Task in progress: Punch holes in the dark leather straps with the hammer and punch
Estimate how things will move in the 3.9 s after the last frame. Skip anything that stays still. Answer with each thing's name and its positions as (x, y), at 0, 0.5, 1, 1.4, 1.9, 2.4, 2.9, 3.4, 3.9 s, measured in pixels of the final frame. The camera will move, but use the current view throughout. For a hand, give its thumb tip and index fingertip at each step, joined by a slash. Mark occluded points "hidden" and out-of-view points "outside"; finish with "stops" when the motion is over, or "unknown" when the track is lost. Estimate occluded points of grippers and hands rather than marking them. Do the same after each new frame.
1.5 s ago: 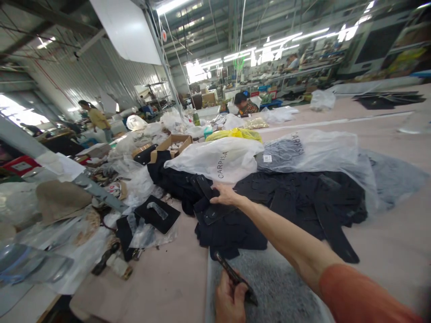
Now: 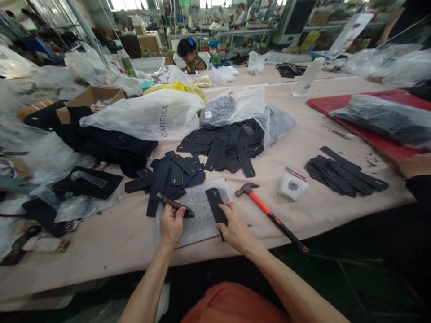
claw hammer with red and black handle: (269, 214) (269, 214) (269, 214) (269, 214) (269, 214) (269, 214) (269, 214) (269, 212) (267, 231)
metal hole punch: (175, 205) (175, 206) (181, 190) (192, 185) (195, 189) (196, 189) (204, 188) stops
dark leather strap: (217, 208) (210, 202) (208, 208) (210, 213) stops
left hand: (184, 207)/(180, 204) (186, 210)/(182, 205) (193, 194)/(191, 192) (201, 190)/(200, 188) (203, 191)/(205, 189) (205, 191)/(205, 189) stops
right hand: (220, 223)/(217, 205) (212, 216)/(211, 201) (204, 231)/(210, 208) (208, 226)/(211, 207) (209, 223)/(211, 204) (208, 223)/(211, 204) (210, 223)/(211, 205) (267, 211)/(270, 210) (259, 221)/(260, 227)

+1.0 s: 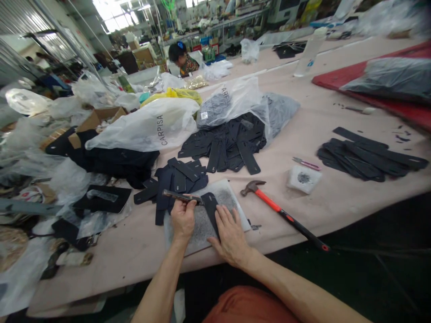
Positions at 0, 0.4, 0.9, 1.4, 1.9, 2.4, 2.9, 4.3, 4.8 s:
claw hammer with red and black handle: (281, 212) (281, 212) (281, 212) (281, 212) (281, 212) (280, 209) (279, 231) (255, 196) (269, 199)
metal hole punch: (182, 197) (193, 191) (196, 195) (198, 195) (206, 192) stops
left hand: (194, 200)/(193, 198) (203, 195)/(203, 193) (205, 196)/(207, 193) (207, 196)/(208, 194) (210, 195)/(212, 193) (209, 196)/(211, 194) (209, 197)/(211, 195) (206, 199)/(208, 199) unknown
right hand: (210, 237)/(214, 212) (213, 232)/(215, 211) (214, 228)/(215, 208) (214, 228)/(215, 208) (215, 229)/(214, 209) (277, 209)/(280, 207) (267, 221)/(268, 227) (245, 193)/(254, 199) unknown

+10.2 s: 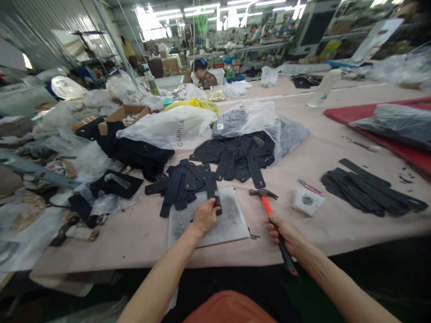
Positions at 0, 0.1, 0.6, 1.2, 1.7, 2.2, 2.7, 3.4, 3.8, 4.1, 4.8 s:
claw hammer with red and black handle: (275, 226) (274, 225) (264, 208) (337, 149) (277, 217) (273, 219) stops
metal hole punch: (217, 203) (217, 203) (217, 202) (217, 202) (217, 202) (215, 204) (196, 199) (196, 200) (196, 200) (196, 200) (193, 197)
dark leather strap: (212, 189) (212, 189) (212, 189) (212, 189) (212, 189) (212, 189) (212, 189) (237, 149) (247, 148) stops
dark leather strap: hidden hidden hidden hidden hidden hidden hidden (193, 170) (192, 169) (200, 169) (217, 220)
left hand: (216, 208)/(218, 206) (216, 207)/(218, 207) (216, 207)/(217, 207) (216, 208)/(218, 207) (216, 208)/(218, 207) (216, 206)/(219, 204) (203, 205)/(206, 204) (200, 205)/(204, 204) (200, 205)/(204, 204) (200, 204)/(203, 204) (202, 201)/(203, 200)
right hand: (268, 219)/(268, 223) (268, 214)/(267, 220) (261, 209)/(269, 216) (303, 175)/(295, 190) (273, 212)/(274, 223) (221, 209)/(216, 201) (225, 198)/(223, 190) (234, 141)/(238, 139) (194, 179)/(202, 173) (203, 170)/(204, 169) (221, 227)/(224, 212)

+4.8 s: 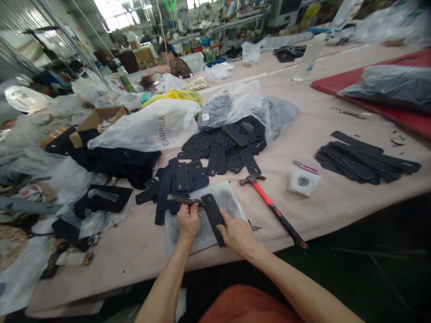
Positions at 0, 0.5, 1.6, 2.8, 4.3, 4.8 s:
metal hole punch: (185, 200) (195, 194) (206, 192) (207, 193) (207, 193) (181, 187)
left hand: (196, 202)/(197, 201) (204, 197)/(206, 196) (208, 197)/(210, 194) (207, 199)/(209, 197) (208, 199)/(209, 198) (190, 189)/(193, 188)
right hand: (220, 225)/(221, 209) (218, 228)/(215, 210) (218, 227)/(216, 208) (265, 191)/(266, 202) (263, 197)/(264, 196) (219, 229)/(215, 209)

